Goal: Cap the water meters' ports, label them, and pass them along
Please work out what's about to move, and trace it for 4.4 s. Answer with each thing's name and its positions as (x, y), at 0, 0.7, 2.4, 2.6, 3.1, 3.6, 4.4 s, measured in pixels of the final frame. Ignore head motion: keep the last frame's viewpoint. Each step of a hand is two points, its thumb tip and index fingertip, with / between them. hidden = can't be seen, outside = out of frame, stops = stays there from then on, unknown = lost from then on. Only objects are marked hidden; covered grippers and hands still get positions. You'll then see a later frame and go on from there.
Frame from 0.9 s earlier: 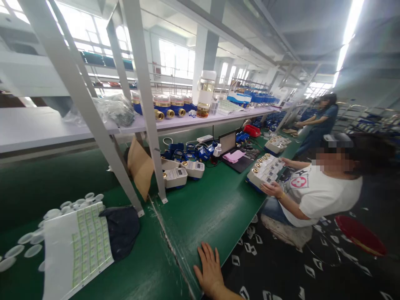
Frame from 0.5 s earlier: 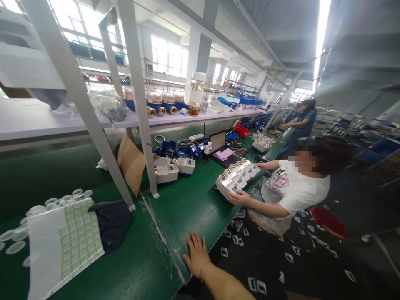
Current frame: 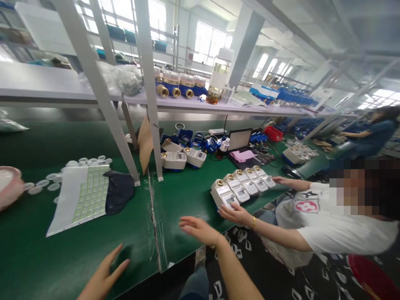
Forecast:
white and blue water meter: (224, 196) (235, 183) (95, 225) (53, 263) outside outside outside
white and blue water meter: (238, 189) (242, 181) (197, 202) stops
white and blue water meter: (248, 184) (250, 175) (208, 191) stops
white and blue water meter: (257, 181) (260, 170) (218, 185) stops
white and blue water meter: (265, 178) (267, 165) (221, 178) stops
sheet of green labels: (81, 197) (81, 197) (81, 197) (81, 197) (78, 192) (104, 178) (100, 181)
white plastic port cap: hidden hidden hidden hidden hidden (46, 199) (5, 249)
left hand: (125, 260)/(122, 246) (227, 186)/(220, 189) (105, 225)/(120, 224) (51, 266)/(70, 261) outside outside outside
right hand: (187, 227)/(183, 217) (262, 167)/(258, 175) unknown

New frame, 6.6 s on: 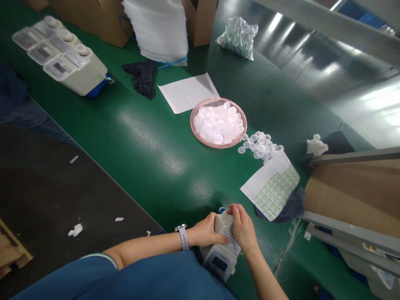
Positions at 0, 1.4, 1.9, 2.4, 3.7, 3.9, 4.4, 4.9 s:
white and blue water meter: (223, 246) (170, 178) stops
white and blue water meter: hidden outside outside outside (248, 272) (246, 269) (249, 275) (253, 272)
white plastic port cap: (222, 210) (194, 170) stops
white plastic port cap: hidden (234, 164) (264, 297) hidden hidden hidden hidden (253, 234)
white plastic port cap: hidden hidden outside hidden (293, 274) (297, 284) (273, 264) hidden
right hand: (235, 208)/(229, 210) (234, 175)/(230, 169) (271, 294)/(260, 280) unknown

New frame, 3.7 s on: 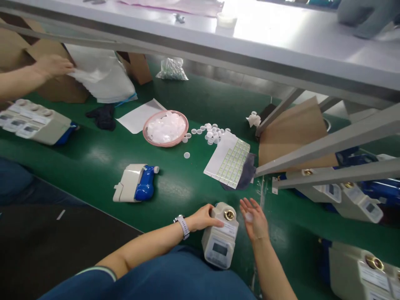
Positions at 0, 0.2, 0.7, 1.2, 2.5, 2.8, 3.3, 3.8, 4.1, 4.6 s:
white and blue water meter: (221, 236) (221, 235) (221, 237) (225, 234) (219, 235) (195, 219) (181, 194) (177, 187) (171, 187) hidden
white plastic port cap: hidden hidden hidden (218, 206) hidden hidden (199, 183) (196, 180) (191, 178) hidden
white plastic port cap: (249, 217) (237, 214) (225, 211) hidden (218, 210) (190, 194) hidden hidden hidden hidden
left hand: (223, 228)/(217, 213) (224, 225)/(217, 212) (223, 224)/(217, 213) (222, 225)/(215, 210) (211, 225)/(206, 211) (183, 206)/(188, 198) (163, 184)/(165, 177) (171, 183)/(165, 170) (184, 188)/(178, 170) (364, 282)/(328, 255)
right hand: (244, 205)/(248, 200) (239, 203)/(241, 194) (227, 204)/(224, 198) (224, 192)/(220, 198) (221, 186)/(219, 186) (201, 200)/(204, 195) (174, 196)/(191, 182) (167, 192)/(190, 179) (194, 207)/(208, 188) unknown

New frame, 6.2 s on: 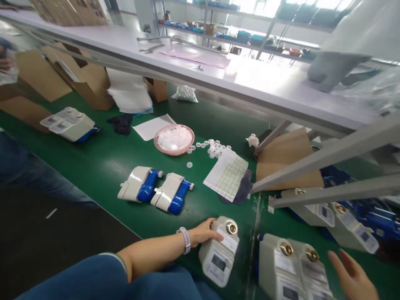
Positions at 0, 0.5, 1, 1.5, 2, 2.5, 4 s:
white and blue water meter: (220, 251) (195, 238) (202, 244) (195, 244) (198, 233) (197, 234) (199, 237)
white plastic port cap: (189, 164) (191, 162) (203, 212) (198, 211) (198, 205) (197, 206) hidden
white plastic port cap: hidden hidden hidden hidden hidden (215, 161) (201, 211)
left hand: (223, 239)/(219, 220) (193, 226)/(195, 211) (197, 257)/(198, 220) (189, 244)/(195, 216) (193, 226)/(196, 209) stops
right hand: (326, 249)/(328, 244) (192, 168)/(185, 163) (206, 206)/(202, 206) (200, 208)/(196, 209) (209, 161)/(210, 157) (211, 159)/(214, 160) (198, 193)/(200, 197)

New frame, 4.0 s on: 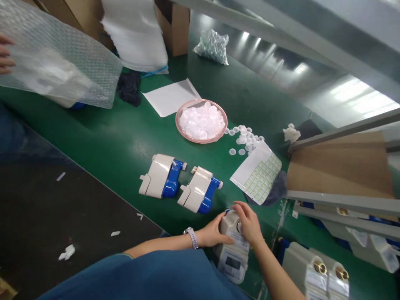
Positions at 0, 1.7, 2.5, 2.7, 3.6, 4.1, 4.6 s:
white and blue water meter: (233, 247) (225, 216) stops
white and blue water meter: (304, 271) (304, 271) (312, 290) (300, 290) (265, 264) (270, 268) (271, 265)
white plastic port cap: hidden hidden outside (340, 268) hidden hidden (264, 226)
white plastic port cap: hidden hidden hidden (351, 280) (313, 265) (292, 257) hidden
left hand: (233, 245)/(228, 212) outside/(292, 242) (320, 283)/(295, 256) outside/(293, 266) (284, 266)/(268, 241) (281, 262)/(266, 237) (280, 262)/(264, 234)
right hand: (238, 206)/(235, 205) (241, 156)/(239, 152) outside/(391, 292) (344, 276)/(334, 260) (284, 236)/(273, 231) (291, 256)/(286, 244) (284, 229)/(274, 229)

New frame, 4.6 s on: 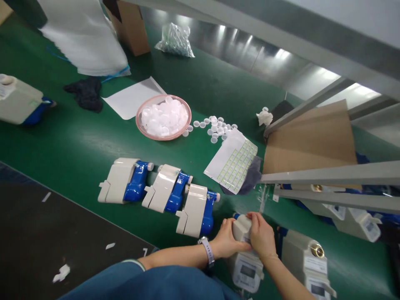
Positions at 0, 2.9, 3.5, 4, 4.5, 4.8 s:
white and blue water meter: (246, 254) (192, 207) stops
white and blue water meter: (306, 265) (306, 265) (306, 265) (300, 266) (258, 282) (246, 275)
white plastic port cap: (236, 215) hidden hidden hidden (216, 196) (216, 196)
white plastic port cap: hidden hidden (328, 280) outside (266, 243) (252, 236)
right hand: (253, 215)/(247, 216) (201, 135)/(204, 133) (338, 280)/(331, 271) outside (274, 244)/(263, 234) (260, 239)/(249, 233)

